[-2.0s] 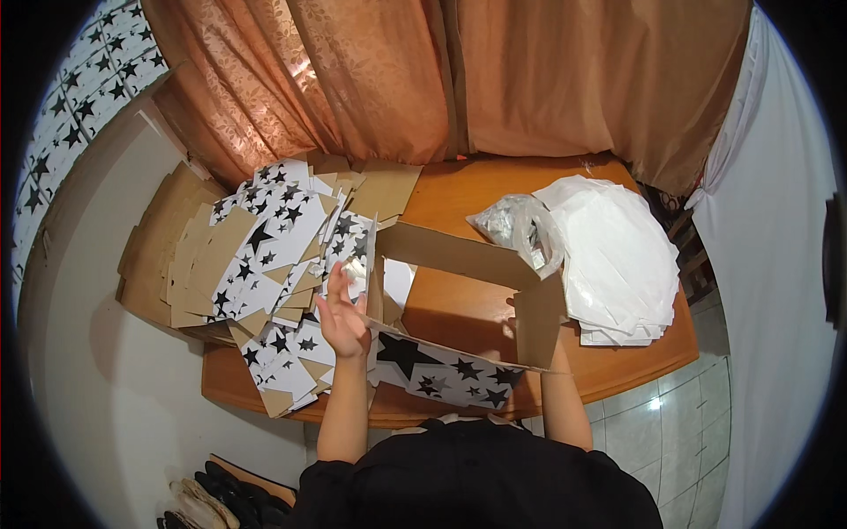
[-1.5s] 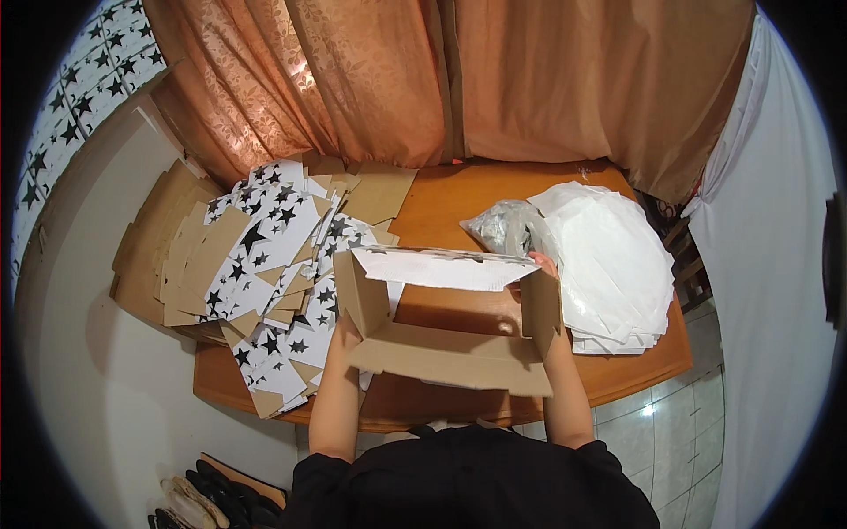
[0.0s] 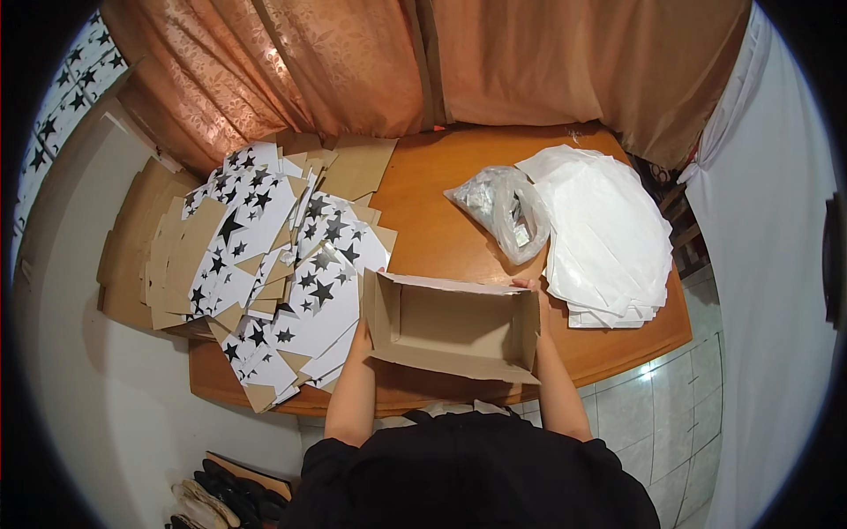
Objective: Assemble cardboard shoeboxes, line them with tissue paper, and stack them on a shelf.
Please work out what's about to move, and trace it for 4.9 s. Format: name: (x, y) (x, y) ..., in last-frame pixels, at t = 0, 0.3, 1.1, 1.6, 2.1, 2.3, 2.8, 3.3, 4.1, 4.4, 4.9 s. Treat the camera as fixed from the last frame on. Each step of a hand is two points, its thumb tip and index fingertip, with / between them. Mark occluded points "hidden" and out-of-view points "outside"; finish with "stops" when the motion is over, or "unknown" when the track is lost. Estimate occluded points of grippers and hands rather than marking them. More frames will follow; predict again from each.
star-patterned cardboard shoebox: (453, 328) (457, 331) (461, 321) (468, 322) (463, 318) (462, 318) (455, 320) (460, 320) stops
left hand: (378, 287)/(389, 286) (383, 287)/(395, 288) (445, 352)/(445, 322) (447, 324)/(432, 292) (443, 318)/(405, 277) (442, 318)/(408, 279) (337, 299)/(327, 282) (412, 320)/(384, 275) (416, 302)/(387, 287) (412, 300)/(385, 283) (493, 323)/(485, 324)
right hand: (530, 279)/(514, 282) (535, 287)/(523, 290) (536, 287)/(529, 292) (525, 320)/(543, 283) (523, 321)/(534, 291) (509, 325)/(512, 304) (505, 314)/(542, 275) (508, 313)/(543, 281) (511, 319)/(522, 298) (515, 319)/(531, 294) (514, 319)/(531, 289)

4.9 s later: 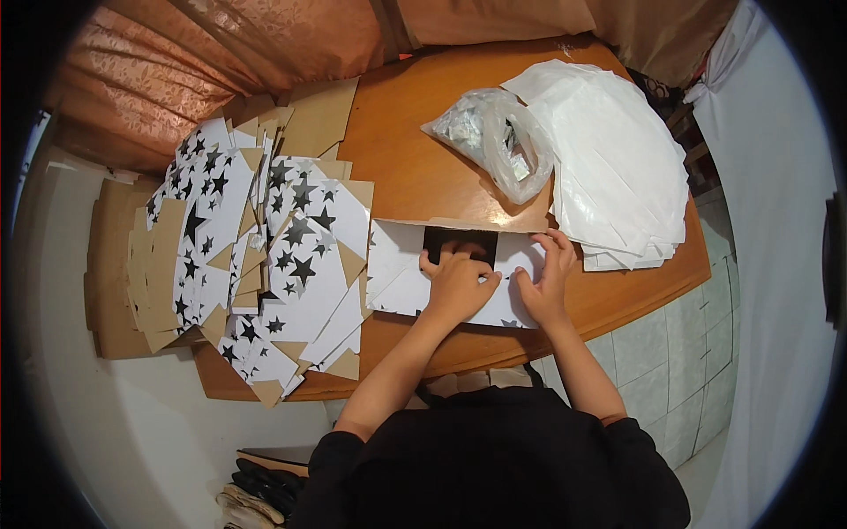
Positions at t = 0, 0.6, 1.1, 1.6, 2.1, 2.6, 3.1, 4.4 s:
star-patterned cardboard shoebox: (457, 272) (455, 272) (459, 267) (431, 256) (437, 261) (443, 274) (445, 263) (445, 260)
left hand: (497, 277)/(488, 279) (416, 269)/(397, 254) (424, 255)/(397, 210) (278, 261)/(311, 247) (365, 327)/(354, 295) (379, 322)/(365, 292) (443, 311)/(434, 267) (484, 318)/(475, 305)
right hand: (520, 271)/(537, 236) (510, 276)/(519, 246) (504, 264)/(527, 228) (581, 220)/(547, 236) (532, 295)/(535, 265) (530, 290)/(530, 258) (463, 313)/(452, 268) (503, 327)/(503, 316)

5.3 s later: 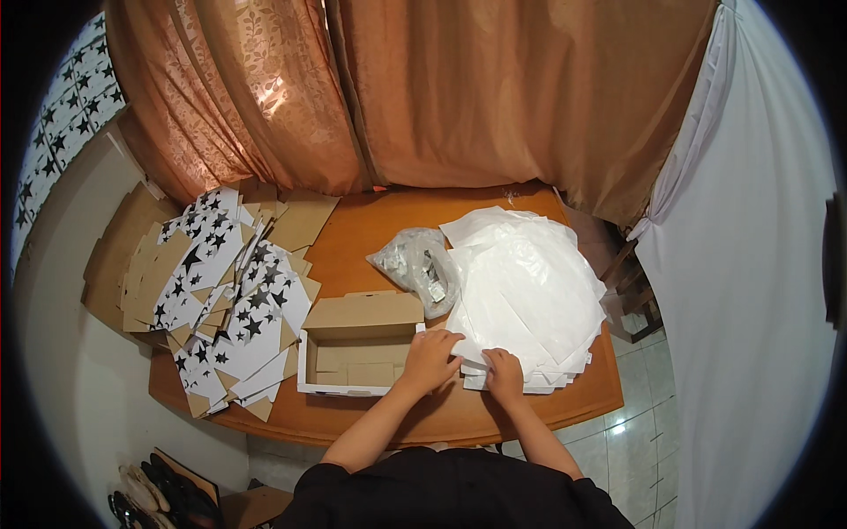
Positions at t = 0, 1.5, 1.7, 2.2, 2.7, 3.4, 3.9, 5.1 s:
white tissue paper sheet: (520, 298) (458, 266) (401, 267) (361, 361) (372, 346) (372, 359) (373, 360) (366, 367)
left hand: (460, 359)/(462, 337) (374, 262)/(374, 256) (295, 252)/(297, 248) (301, 303)/(296, 304) (327, 305)/(320, 301) (379, 385)/(397, 372) (384, 386)/(404, 374) (367, 376)/(370, 386)
right hand: (490, 367)/(485, 354) (527, 299)/(525, 295) (477, 302)/(475, 301) (405, 357)/(412, 356) (413, 354)/(418, 360) (399, 371)/(400, 361) (402, 395)/(399, 392) (403, 386)/(397, 383)

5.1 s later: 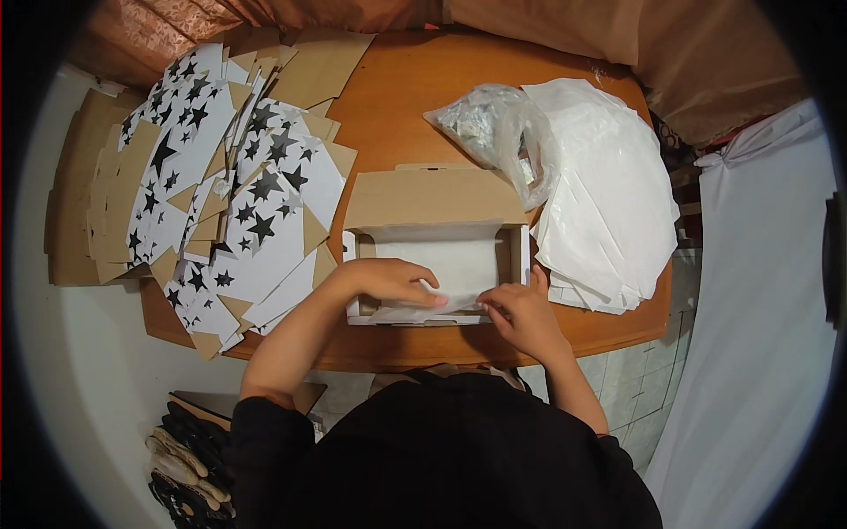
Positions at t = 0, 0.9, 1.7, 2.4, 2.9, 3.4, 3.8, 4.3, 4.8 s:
star-patterned cardboard shoebox: (435, 258) (435, 258) (435, 258) (435, 258) (435, 258) (441, 251) (432, 252) (430, 269) (424, 275)
small silica gel packet: hidden hidden hidden (518, 158) (466, 261) (442, 265) (442, 265) (442, 265) hidden
left hand: (444, 295)/(434, 296) (405, 267)/(400, 253) (435, 317)/(428, 274) (438, 313)/(425, 286) (442, 308)/(428, 285) (411, 315)/(397, 290) (379, 318)/(380, 308) (380, 321)/(393, 314) (394, 338)/(402, 332)
right hand: (491, 307)/(484, 303) (475, 236)/(480, 206) (464, 297)/(458, 284) (526, 177)/(522, 168) (473, 261)/(477, 232) (511, 194)/(536, 179) (512, 221)/(537, 195) (514, 277)/(551, 241) (458, 334)/(527, 319)

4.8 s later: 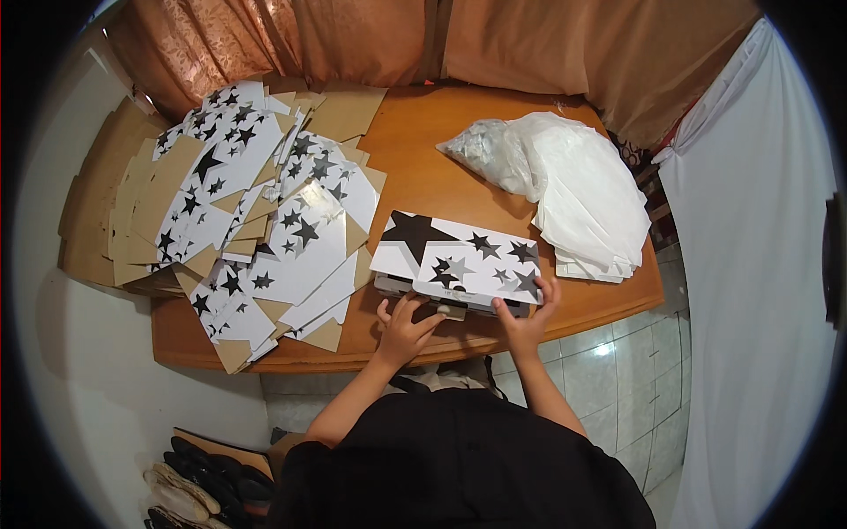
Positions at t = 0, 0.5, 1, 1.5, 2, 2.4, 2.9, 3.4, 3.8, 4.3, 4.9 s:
star-patterned cardboard shoebox: (457, 262) (455, 260) (455, 259) (457, 257) (453, 251) (453, 250) (450, 252) (453, 253) (453, 247) (355, 294) hidden
left hand: (433, 326)/(441, 317) (432, 324)/(440, 318) (418, 292)/(427, 277) (417, 292)/(426, 279) (421, 290)/(425, 275) (422, 289)/(425, 274) (423, 290)/(426, 275) (418, 295)/(415, 274) (402, 281)/(371, 265) (286, 392)/(240, 390) unknown
right hand: (495, 300)/(548, 276) (491, 306)/(512, 284) (488, 306)/(501, 290) (492, 309)/(501, 292) (474, 306)/(475, 297) (463, 302)/(459, 290) (459, 292)/(460, 282) (500, 292)/(534, 263) (501, 291)/(513, 262) (474, 292)/(509, 198) unknown

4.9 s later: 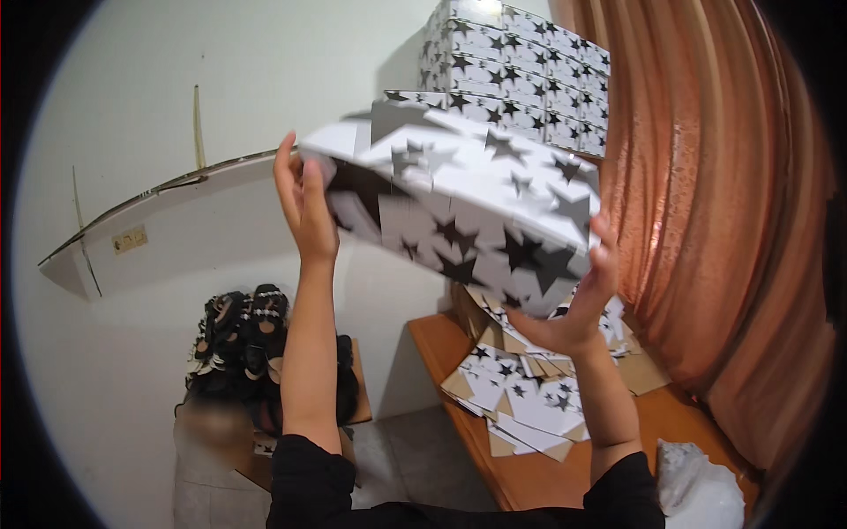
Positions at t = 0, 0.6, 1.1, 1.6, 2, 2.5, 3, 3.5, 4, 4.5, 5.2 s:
star-patterned cardboard shoebox: (453, 205) (410, 67) (410, 62) (413, 73) (417, 67) (417, 67) (417, 67) (417, 67) (417, 67) hidden hidden
star-patterned cardboard shoebox: (549, 313) (549, 313) (549, 313) (549, 313) (549, 313) (549, 313) (557, 330) (541, 340) (536, 411) (585, 451) (592, 498)
left hand: (313, 162)/(297, 137) (337, 110)/(334, 89) (361, 84)/(362, 65) (393, 104)/(393, 85) (364, 137)/(368, 115) (473, 333)/(479, 316) (504, 356)/(514, 352) (487, 310)/(488, 315) (487, 328)/(489, 337) (564, 366)/(565, 375) (552, 403)/(571, 418)
right hand: (511, 297)/(593, 244) (394, 87)/(384, 33) (395, 77)/(406, 48) (404, 98)/(409, 80) (440, 130)/(442, 115) (550, 342)/(556, 336) (532, 381)/(538, 370) (573, 389)/(591, 388) (624, 472)/(636, 466) (650, 498)/(646, 481) outside/(668, 513)

